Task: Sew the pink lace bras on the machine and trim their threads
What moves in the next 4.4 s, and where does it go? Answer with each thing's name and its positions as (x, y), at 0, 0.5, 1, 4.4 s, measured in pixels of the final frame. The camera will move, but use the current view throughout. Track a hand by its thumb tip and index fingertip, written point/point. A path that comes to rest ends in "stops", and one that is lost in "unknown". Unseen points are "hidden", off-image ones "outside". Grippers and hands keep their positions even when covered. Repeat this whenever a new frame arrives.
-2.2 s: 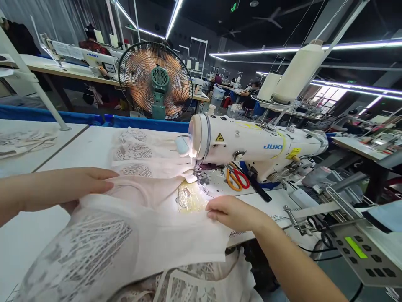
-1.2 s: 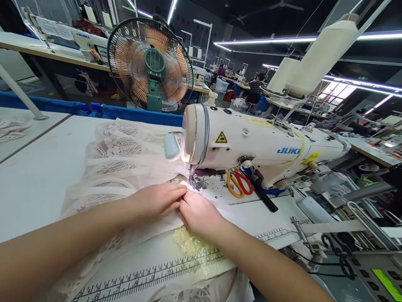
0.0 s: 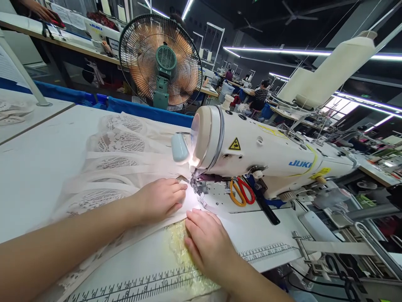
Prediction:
pink lace bra: (110, 210) (113, 206) (116, 196) (135, 148)
right hand: (189, 238)/(182, 224) (190, 237)/(183, 223) (189, 233)/(184, 217) (186, 227)/(179, 219)

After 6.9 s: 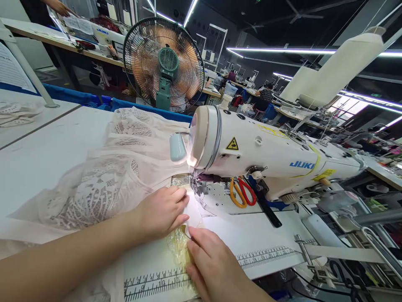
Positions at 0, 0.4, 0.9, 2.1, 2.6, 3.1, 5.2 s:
pink lace bra: (100, 214) (103, 208) (103, 207) (102, 205) (109, 207) (114, 201) (65, 252)
left hand: (185, 215)/(185, 207) (189, 204)/(188, 198) (189, 206)/(188, 196) (187, 202)/(187, 194) (174, 213)/(185, 212) (176, 209)/(186, 211) (81, 205)/(102, 195)
right hand: (191, 266)/(182, 245) (190, 254)/(181, 234) (189, 253)/(182, 233) (184, 242)/(179, 227) (181, 244)/(175, 232) (183, 241)/(178, 231) (193, 251)/(184, 252)

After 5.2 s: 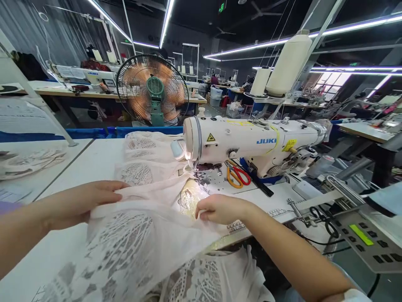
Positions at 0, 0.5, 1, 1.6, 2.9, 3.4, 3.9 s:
pink lace bra: (126, 222) (142, 203) (148, 197) (140, 198) (144, 192) (143, 193) (144, 189)
left hand: (128, 195)/(135, 192) (181, 177)/(183, 178) (189, 174)/(187, 175) (191, 196)/(195, 191) (194, 193)/(193, 188) stops
right hand: (204, 216)/(198, 220) (190, 206)/(188, 204) (182, 212)/(180, 197) (195, 220)/(189, 207) (200, 207)/(195, 203) stops

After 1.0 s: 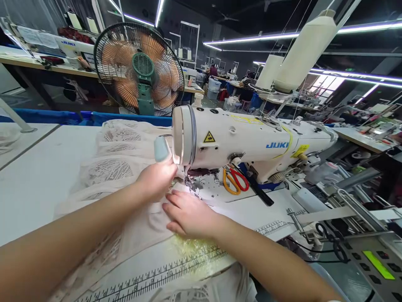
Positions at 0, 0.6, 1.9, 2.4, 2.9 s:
pink lace bra: (119, 210) (106, 213) (112, 205) (110, 206) (112, 201)
left hand: (178, 178)/(175, 179) (177, 210)/(183, 200) (182, 203)/(181, 196) (186, 203)/(181, 195) (186, 203)/(183, 195)
right hand: (164, 228)/(164, 207) (181, 242)/(175, 222) (188, 225)/(183, 219) (190, 223)/(184, 218) (191, 223)/(185, 217)

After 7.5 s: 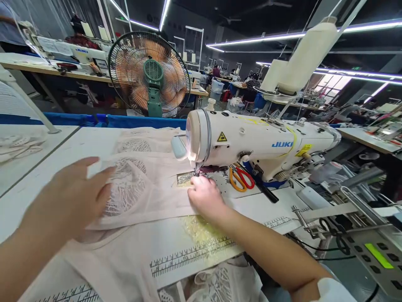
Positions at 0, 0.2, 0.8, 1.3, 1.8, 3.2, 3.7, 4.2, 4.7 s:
pink lace bra: (122, 220) (118, 216) (126, 209) (124, 207) (127, 206) (130, 197) (131, 212) (126, 227) (134, 213)
left hand: (113, 184)/(125, 176) (182, 201)/(189, 199) (192, 193)/(193, 185) (193, 193)/(192, 184) (182, 205)/(194, 198) (183, 184)/(189, 184) (140, 195)/(152, 185) (109, 177)/(113, 195) (186, 177)/(185, 174)
right hand: (193, 195)/(190, 201) (196, 200)/(192, 202) (208, 219)/(201, 210) (206, 221)/(199, 213) (197, 216)/(190, 207) (199, 221)/(191, 212) outside/(132, 281) (211, 243)/(204, 241) (196, 218)/(190, 211)

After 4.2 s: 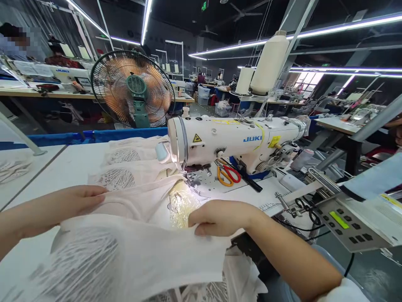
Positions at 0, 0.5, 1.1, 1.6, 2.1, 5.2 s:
pink lace bra: (119, 231) (127, 215) (135, 201) (132, 198) (133, 192) (80, 214)
left hand: (100, 189)/(105, 205) (175, 180)/(175, 178) (180, 203)/(185, 193) (182, 198)/(184, 190) (180, 198)/(184, 189) (148, 275)/(170, 232)
right hand: (198, 233)/(192, 233) (187, 217)/(181, 211) (175, 223)/(176, 213) (186, 221)/(181, 207) (191, 217)/(188, 205) (209, 218)/(206, 211)

